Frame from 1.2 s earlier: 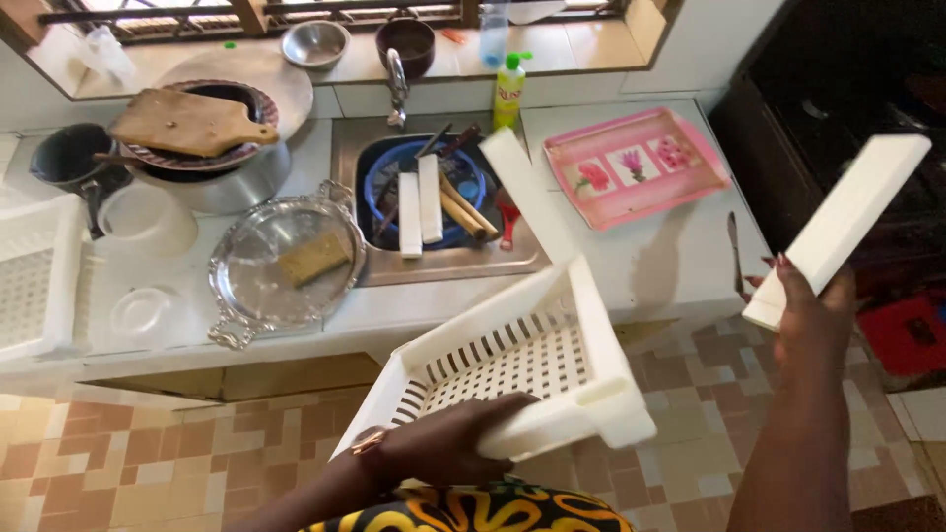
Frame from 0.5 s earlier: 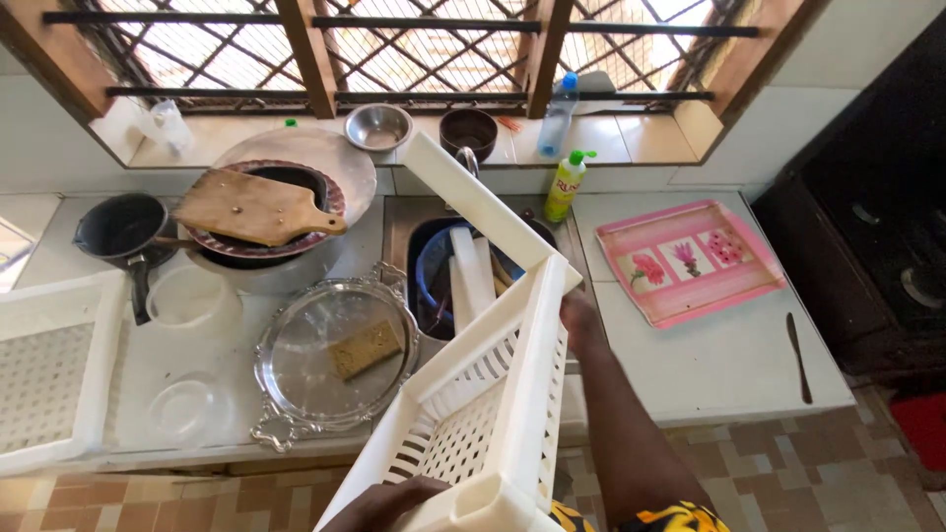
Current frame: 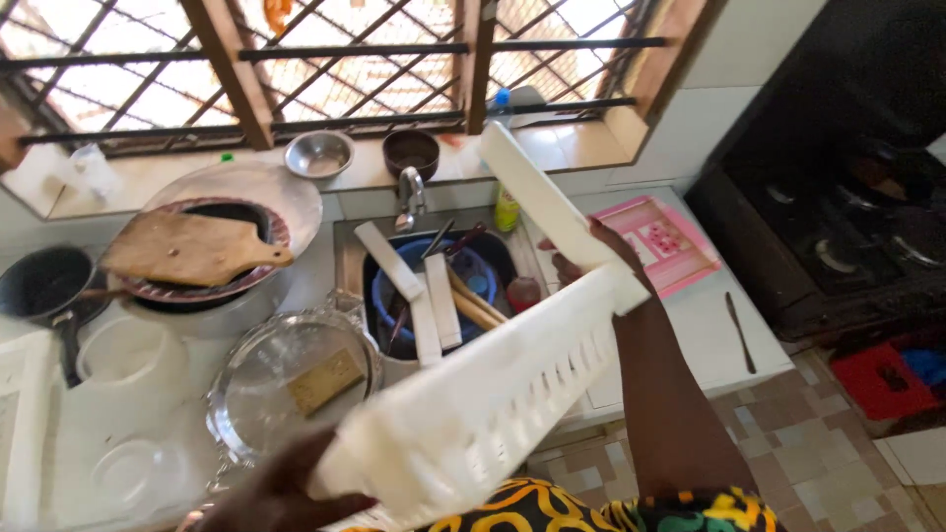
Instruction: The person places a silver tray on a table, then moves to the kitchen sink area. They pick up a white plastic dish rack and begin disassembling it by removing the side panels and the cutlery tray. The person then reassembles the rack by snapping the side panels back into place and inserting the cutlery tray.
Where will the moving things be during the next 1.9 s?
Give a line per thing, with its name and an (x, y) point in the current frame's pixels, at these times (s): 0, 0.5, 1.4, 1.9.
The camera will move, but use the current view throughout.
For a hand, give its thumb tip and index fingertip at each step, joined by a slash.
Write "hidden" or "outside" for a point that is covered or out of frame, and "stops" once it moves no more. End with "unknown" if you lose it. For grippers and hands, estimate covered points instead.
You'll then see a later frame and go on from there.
white plastic rack basket: (480, 392) (585, 350) (747, 439) (765, 472)
white plastic rack side panel: (544, 202) (750, 230) outside outside
left hand: (371, 506)/(387, 436) (505, 419)/(477, 276) outside/(827, 528) outside
right hand: (591, 222)/(538, 252) (715, 306)/(718, 274) (916, 477)/(934, 467) outside

